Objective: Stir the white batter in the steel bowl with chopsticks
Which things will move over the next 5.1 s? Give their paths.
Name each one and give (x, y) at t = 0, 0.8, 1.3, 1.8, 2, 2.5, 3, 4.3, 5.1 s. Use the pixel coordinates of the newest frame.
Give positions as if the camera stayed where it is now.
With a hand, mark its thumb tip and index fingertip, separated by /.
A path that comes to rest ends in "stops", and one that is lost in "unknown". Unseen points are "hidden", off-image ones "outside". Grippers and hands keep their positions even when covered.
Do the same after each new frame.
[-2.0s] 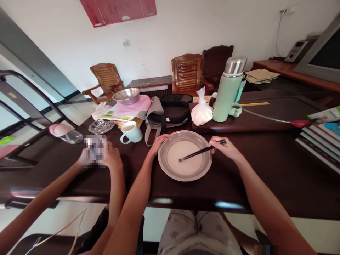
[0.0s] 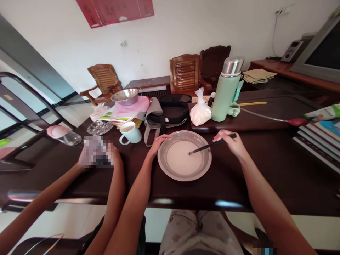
pair of black chopsticks: (212, 145) (209, 147) (202, 150) (210, 146) (202, 151) (208, 145) (207, 151) (208, 145) (210, 145)
left hand: (166, 138)/(172, 138) (166, 139)/(171, 138) (165, 139)/(170, 138) (165, 139)/(171, 139) (166, 139)/(170, 138) (166, 138)/(171, 138) (154, 138)/(161, 138) (168, 137)/(174, 138) (101, 152)/(121, 135)
right hand: (217, 134)/(215, 141) (214, 136)/(213, 144) (211, 139)/(208, 146) (215, 135)/(213, 143) (211, 140)/(209, 147) (214, 136)/(212, 143) (212, 138)/(211, 146) (215, 136)/(212, 142) (214, 136)/(213, 143)

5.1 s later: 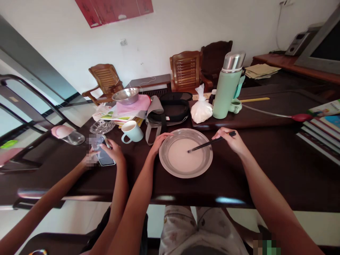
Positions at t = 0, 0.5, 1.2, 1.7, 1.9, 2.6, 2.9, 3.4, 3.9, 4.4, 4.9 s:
pair of black chopsticks: (211, 142) (204, 149) (205, 149) (208, 141) (207, 149) (211, 142) (212, 141) (205, 148) (205, 142) (212, 142) (205, 148)
left hand: (103, 151)/(123, 134) (102, 149)/(114, 132) (167, 135)/(171, 136) (166, 137)/(171, 136) (166, 137)/(172, 136) (167, 137)/(172, 136) (166, 137)/(172, 137) (139, 136)/(150, 136) (130, 139)/(142, 140) (168, 134)/(172, 133) (167, 136)/(172, 136)

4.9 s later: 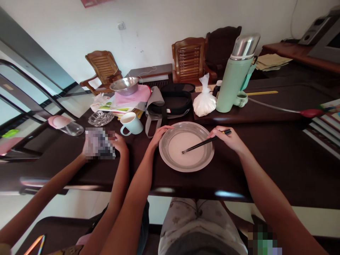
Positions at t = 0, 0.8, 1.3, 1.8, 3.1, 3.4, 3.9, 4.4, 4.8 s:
pair of black chopsticks: (206, 142) (208, 138) (214, 136) (206, 142) (213, 140) (216, 136) (205, 142) (209, 136) (214, 138)
left hand: (167, 128)/(172, 129) (106, 140)/(129, 130) (167, 130)/(173, 130) (158, 127)/(164, 127) (108, 139)/(125, 126) (126, 132)/(145, 129) (123, 134)/(141, 128) (109, 140)/(120, 127) (107, 141)/(122, 128)
right hand: (215, 130)/(212, 137) (216, 129)/(214, 135) (219, 126)/(217, 133) (215, 130)/(212, 137) (218, 127)/(216, 136) (220, 125)/(218, 133) (214, 132)/(212, 138) (217, 129)/(214, 134) (217, 128)/(216, 135)

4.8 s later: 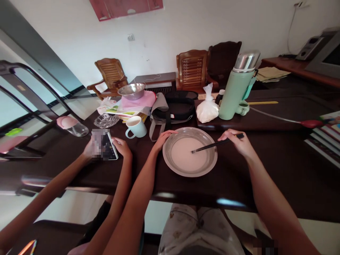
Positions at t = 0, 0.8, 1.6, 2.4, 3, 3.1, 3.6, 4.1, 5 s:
pair of black chopsticks: (217, 144) (217, 144) (217, 145) (218, 145) (209, 146) (215, 142) (216, 146) (209, 149) (213, 143)
left hand: (113, 143)/(128, 131) (111, 142)/(123, 127) (109, 140)/(126, 134) (125, 132)/(144, 132) (171, 134)/(176, 134) stops

